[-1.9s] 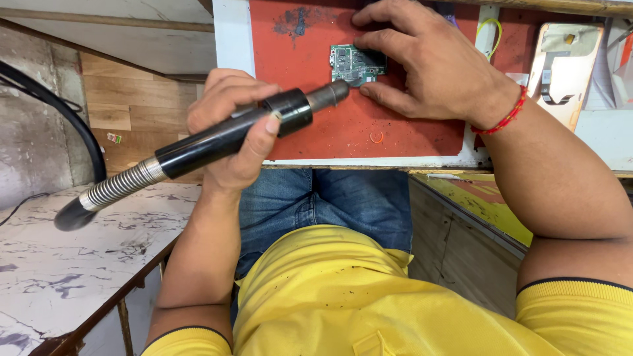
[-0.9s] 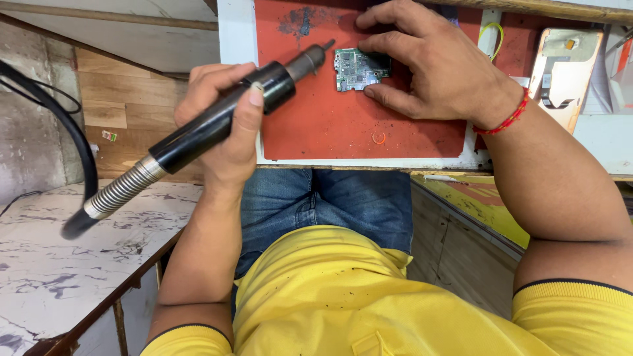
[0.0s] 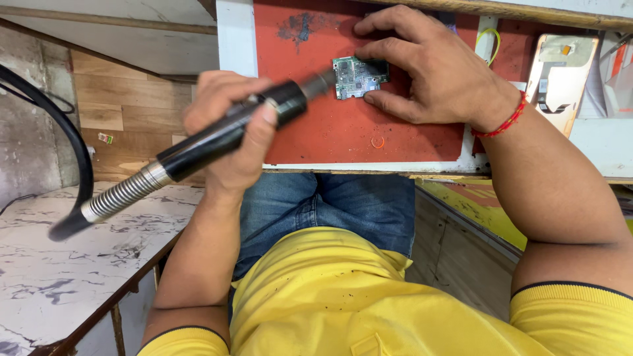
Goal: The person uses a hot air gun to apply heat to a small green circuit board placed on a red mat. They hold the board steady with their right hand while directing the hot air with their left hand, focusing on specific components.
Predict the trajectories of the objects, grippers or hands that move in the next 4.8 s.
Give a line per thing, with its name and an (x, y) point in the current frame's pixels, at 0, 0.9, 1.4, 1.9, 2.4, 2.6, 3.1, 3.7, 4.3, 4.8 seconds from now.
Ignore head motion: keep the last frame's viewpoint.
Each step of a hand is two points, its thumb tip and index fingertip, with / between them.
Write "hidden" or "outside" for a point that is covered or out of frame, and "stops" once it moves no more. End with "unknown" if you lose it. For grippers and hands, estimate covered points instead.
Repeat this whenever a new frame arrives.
black hot air gun: (220, 139) (214, 141) (218, 136) (212, 135) (219, 138) (221, 137) (231, 143) (223, 142) (231, 144) (233, 149)
small green circuit board: (358, 77) (358, 76) (355, 77) (351, 72) (353, 78) (355, 75) (349, 84) (345, 82) stops
left hand: (273, 109)/(264, 91) (263, 112)/(259, 91) (267, 104)/(260, 82) (269, 108)/(263, 88) (277, 115)/(269, 95) (278, 111)/(268, 90) (292, 126)/(286, 95) (283, 120)/(273, 93) (287, 128)/(278, 97) (293, 138)/(286, 107)

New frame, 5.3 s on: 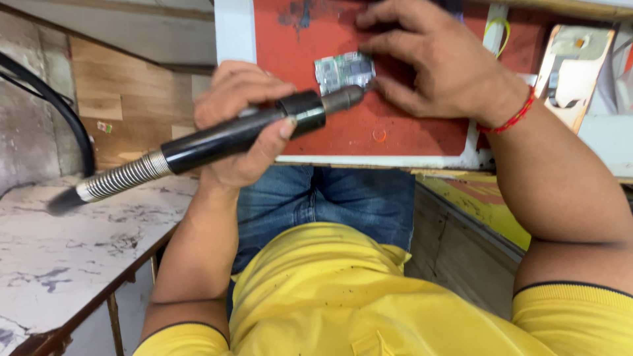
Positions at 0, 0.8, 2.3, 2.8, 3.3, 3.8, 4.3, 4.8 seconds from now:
black hot air gun: (230, 137) (210, 128) (225, 134) (223, 131) (225, 131) (225, 122) (221, 121) (216, 124)
small green circuit board: (345, 72) (350, 62) (361, 63) (358, 67) (352, 73) stops
left hand: (286, 117)/(278, 86) (264, 104)/(260, 80) (286, 118)/(280, 92) (282, 107)/(274, 81) (286, 108)/(275, 81) (290, 102)/(278, 73) (285, 101)/(273, 73) (280, 104)/(272, 77)
right hand: (380, 83)/(369, 50) (370, 98)/(360, 42) (386, 84)/(365, 38) (373, 89)/(362, 40) (381, 80)/(372, 42) stops

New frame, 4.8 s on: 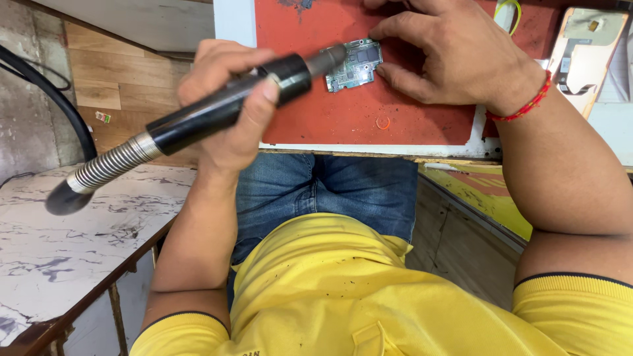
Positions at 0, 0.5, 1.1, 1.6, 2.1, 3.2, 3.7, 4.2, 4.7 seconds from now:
black hot air gun: (216, 112) (222, 116) (217, 112) (215, 113) (223, 116) (223, 111) (221, 114) (232, 122) (228, 119)
small green circuit board: (353, 64) (353, 64) (357, 53) (362, 51) (373, 47) (359, 52) (352, 58) stops
left hand: (281, 91)/(272, 63) (286, 97)/(277, 68) (278, 86)/(266, 61) (269, 85)/(258, 61) (282, 98)/(275, 74) (285, 93)/(276, 60) (283, 95)/(275, 68) (297, 104)/(284, 70) (290, 98)/(278, 71)
right hand: (386, 70)/(375, 34) (385, 71)/(379, 37) (386, 64)/(383, 26) (381, 75)/(374, 23) (393, 69)/(378, 21) (387, 65)/(375, 23) (386, 65)/(377, 28) stops

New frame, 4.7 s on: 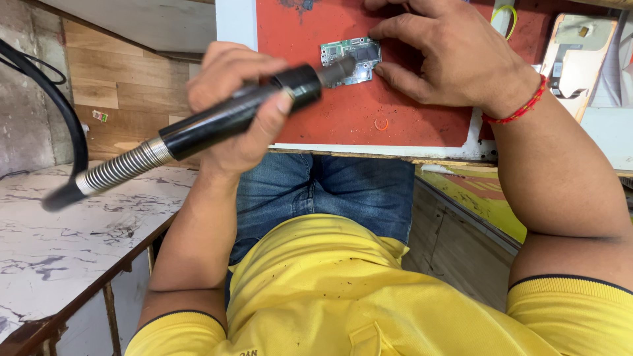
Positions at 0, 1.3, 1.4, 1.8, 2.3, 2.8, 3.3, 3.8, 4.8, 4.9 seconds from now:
black hot air gun: (228, 119) (241, 104) (244, 100) (218, 95) (210, 96) (224, 106) (232, 115) stops
left hand: (289, 99)/(278, 72) (291, 88)/(285, 69) (289, 84)/(283, 63) (262, 74)/(262, 61) (265, 77)/(259, 67) (281, 86)/(272, 58) (289, 96)/(283, 68) stops

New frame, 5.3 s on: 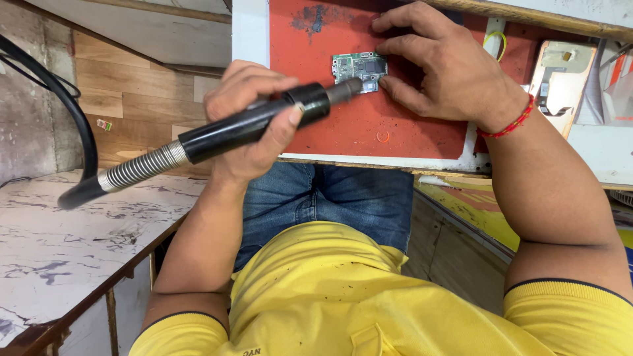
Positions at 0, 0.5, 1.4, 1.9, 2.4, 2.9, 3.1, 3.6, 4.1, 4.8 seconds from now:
black hot air gun: (243, 128) (243, 126) (240, 127) (227, 123) (239, 126) (247, 133) (242, 129) (248, 132) (252, 134) (244, 128)
small green circuit board: (359, 70) (360, 71) (362, 70) (365, 68) (371, 65) (368, 69) (361, 73) stops
left hand: (297, 109)/(287, 81) (299, 113)/(291, 89) (295, 110)/(286, 87) (286, 102)/(276, 81) (288, 102)/(280, 80) (301, 117)/(291, 88) (298, 113)/(288, 85) (307, 119)/(296, 88) (314, 122)/(300, 90) (298, 117)/(289, 85)
right hand: (386, 84)/(385, 53) (387, 86)/(380, 51) (376, 97)/(368, 48) (384, 94)/(377, 48) (389, 89)/(382, 45) (393, 91)/(377, 44) (381, 93)/(365, 47) (389, 76)/(382, 43) stops

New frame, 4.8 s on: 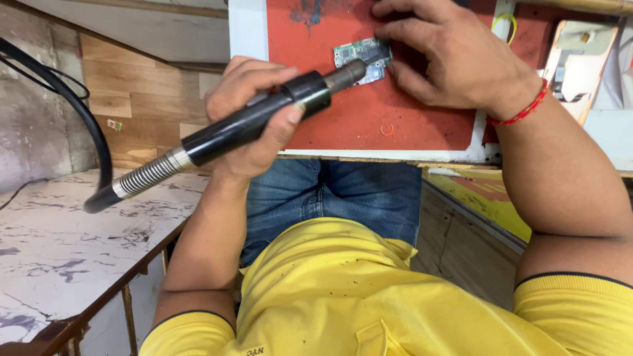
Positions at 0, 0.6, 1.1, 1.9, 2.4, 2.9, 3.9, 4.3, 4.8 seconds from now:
black hot air gun: (246, 125) (240, 116) (234, 116) (225, 122) (217, 121) (221, 123) (242, 121) (239, 109) (232, 123)
left hand: (300, 112)/(290, 79) (285, 105)/(285, 83) (283, 91)/(274, 69) (281, 101)/(275, 79) (274, 103)/(266, 78) (278, 108)/(268, 81) (297, 99)/(289, 77) (294, 92)/(286, 75) (285, 98)/(277, 79)
right hand: (396, 67)/(383, 35) (389, 73)/(376, 39) (392, 70)/(378, 33) (384, 84)/(373, 39) (380, 87)/(367, 42) unknown

